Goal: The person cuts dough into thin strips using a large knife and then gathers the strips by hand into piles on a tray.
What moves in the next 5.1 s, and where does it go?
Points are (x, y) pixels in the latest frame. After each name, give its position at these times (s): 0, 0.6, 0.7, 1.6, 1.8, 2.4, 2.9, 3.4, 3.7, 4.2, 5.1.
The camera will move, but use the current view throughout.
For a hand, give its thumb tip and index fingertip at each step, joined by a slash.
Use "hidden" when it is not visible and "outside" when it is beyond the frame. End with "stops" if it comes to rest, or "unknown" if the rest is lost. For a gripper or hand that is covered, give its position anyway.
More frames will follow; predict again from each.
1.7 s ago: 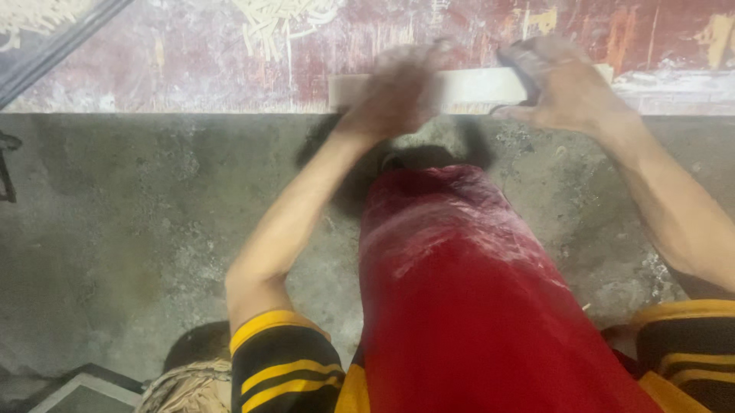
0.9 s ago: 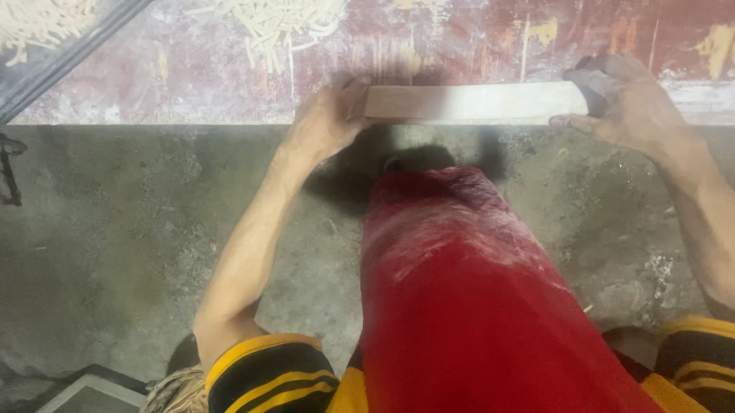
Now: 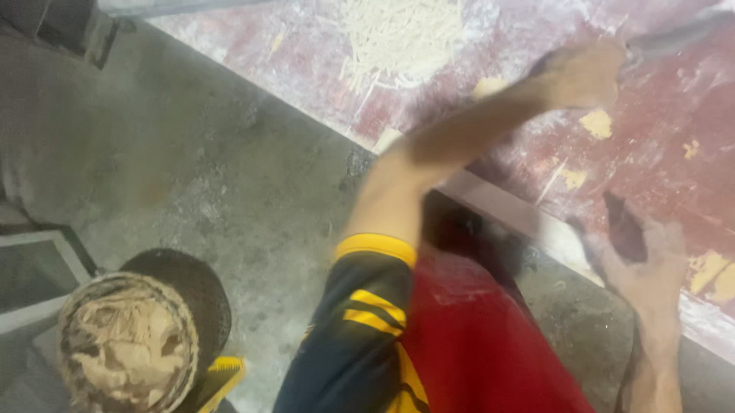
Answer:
long folded strip of dough: (500, 208) (500, 208) (500, 208) (500, 208) (517, 194) (549, 211) (544, 207) (542, 203) (539, 197) (546, 202) (548, 205)
large knife: (657, 44) (326, 116) (317, 133) (351, 159) (406, 162) (438, 170) (453, 155) (451, 167) (450, 165) (439, 180) (440, 181)
loose pile of dough strips: (402, 37) (446, 39) (452, 35) hidden hidden hidden hidden hidden hidden hidden hidden
left hand: (616, 78)/(619, 55) (332, 162)/(327, 148) (325, 176)/(320, 166) (354, 196)/(348, 189) (398, 199)/(394, 200) (423, 206)/(421, 214) (442, 195)/(437, 201) (428, 210)/(429, 220) (431, 209)/(425, 219) (423, 214)/(423, 223) (424, 214)/(423, 223)
right hand: (584, 240)/(625, 210) (447, 95)/(497, 14) (446, 85)/outside unknown

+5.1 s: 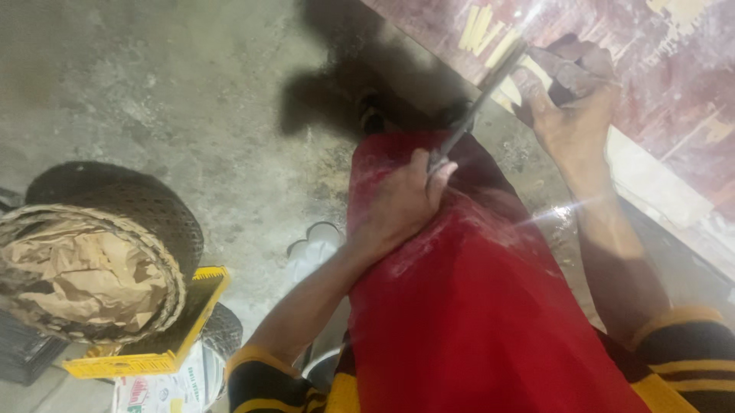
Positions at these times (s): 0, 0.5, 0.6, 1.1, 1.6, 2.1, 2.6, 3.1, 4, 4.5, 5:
large knife: (475, 108) (504, 96) (507, 78) (506, 90) (511, 72) (509, 93) (482, 109) (505, 82) (511, 65) (498, 95) (477, 104)
left hand: (453, 157)/(441, 160) (471, 156)/(450, 163) (477, 139)/(456, 147) (466, 158)/(449, 167) (486, 131)/(463, 136) (473, 163)/(450, 171) (467, 149)/(445, 150) (480, 142)/(458, 151) (488, 124)/(461, 129) (462, 165)/(441, 171) (458, 149)/(441, 156)

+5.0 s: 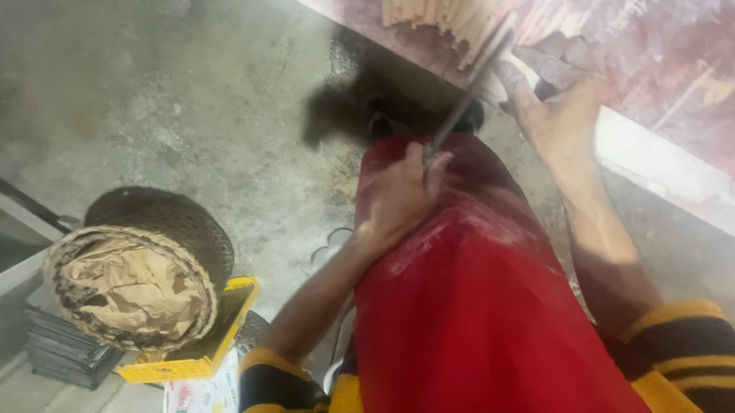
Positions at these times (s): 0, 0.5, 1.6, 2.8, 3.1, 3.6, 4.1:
large knife: (466, 98) (491, 69) (460, 86) (504, 65) (470, 90) (506, 62) (490, 99)
left hand: (449, 145)/(436, 153) (473, 130)/(450, 139) (444, 154)/(430, 161) (480, 128)/(455, 136) (455, 157)/(434, 161) (476, 134)/(451, 139) (465, 159)/(441, 165)
right hand: (503, 68)/(512, 49) (507, 70)/(512, 46) (511, 75)/(521, 57) (518, 74)/(521, 58) (516, 72)/(528, 58) (515, 79)/(523, 62) (518, 83)/(520, 64)

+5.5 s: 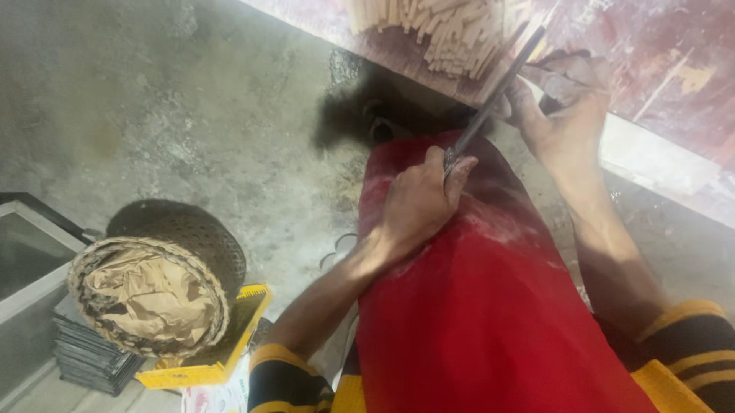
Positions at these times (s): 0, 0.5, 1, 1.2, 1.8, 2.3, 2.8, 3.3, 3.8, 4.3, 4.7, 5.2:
large knife: (491, 100) (469, 128) (491, 97) (490, 100) (495, 99) (498, 108) (488, 111) (497, 106) (487, 88) (517, 71) (505, 107) (508, 89)
left hand: (461, 167)/(439, 174) (460, 165)/(439, 170) (474, 152)/(452, 164) (473, 147)/(449, 151) (475, 152)/(453, 163) (461, 172)/(442, 179) (475, 147)/(453, 147) (474, 161)/(448, 168) (457, 165)/(443, 172) (491, 137)/(465, 144) (468, 171)/(446, 177) (486, 149)/(458, 154)

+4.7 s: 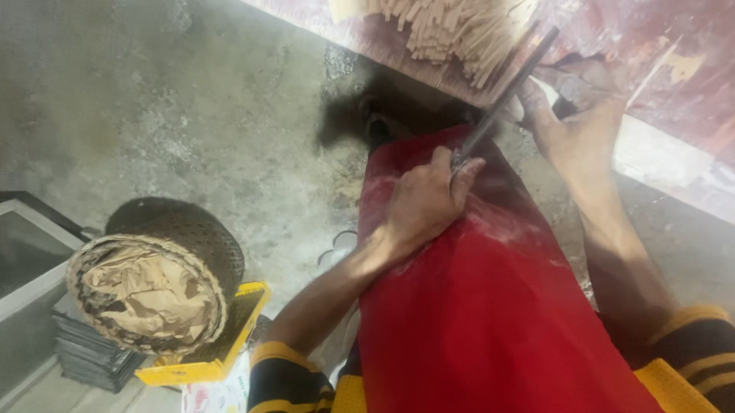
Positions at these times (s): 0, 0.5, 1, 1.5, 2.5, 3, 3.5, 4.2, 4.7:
long folded strip of dough: (629, 143) (625, 141) (655, 150) (628, 201) stops
large knife: (502, 101) (507, 83) (393, 48) outside outside stops
bunch of thin dough strips: (448, 29) (448, 29) (448, 29) (448, 29) (508, 10) outside outside outside hidden
left hand: (465, 166)/(443, 173) (483, 144)/(455, 149) (404, 62)/(398, 27) outside outside outside outside (480, 75)/(449, 37) outside
right hand: (522, 84)/(529, 68) (518, 86)/(521, 73) (567, 83)/(593, 56) (528, 71)/(597, 22) outside outside outside (534, 23)/outside outside

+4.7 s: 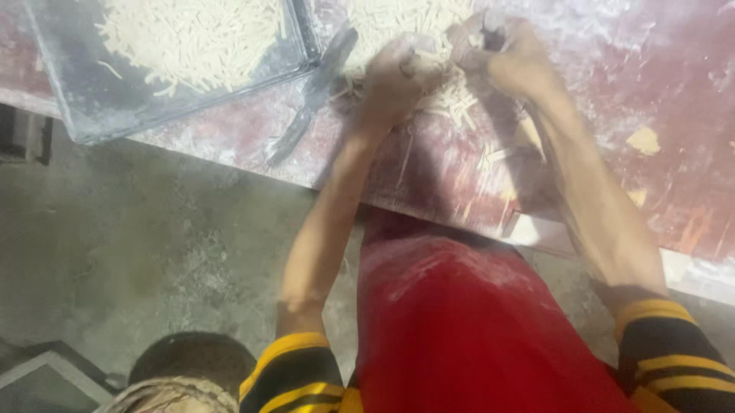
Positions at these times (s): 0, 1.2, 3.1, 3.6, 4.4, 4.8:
large knife: (315, 94) (315, 94) (358, 56) outside (554, 60) (556, 71)
loose pile of dough strips: (408, 40) (413, 45) (457, 2) stops
left hand: (442, 71)/(437, 54) (376, 71)/(378, 83) (341, 119)/(321, 86) (319, 73)/(330, 74) (511, 104)/(504, 91) (356, 84)/(319, 54)
right hand: (458, 40)/(458, 29) (473, 49)/(468, 23) unknown

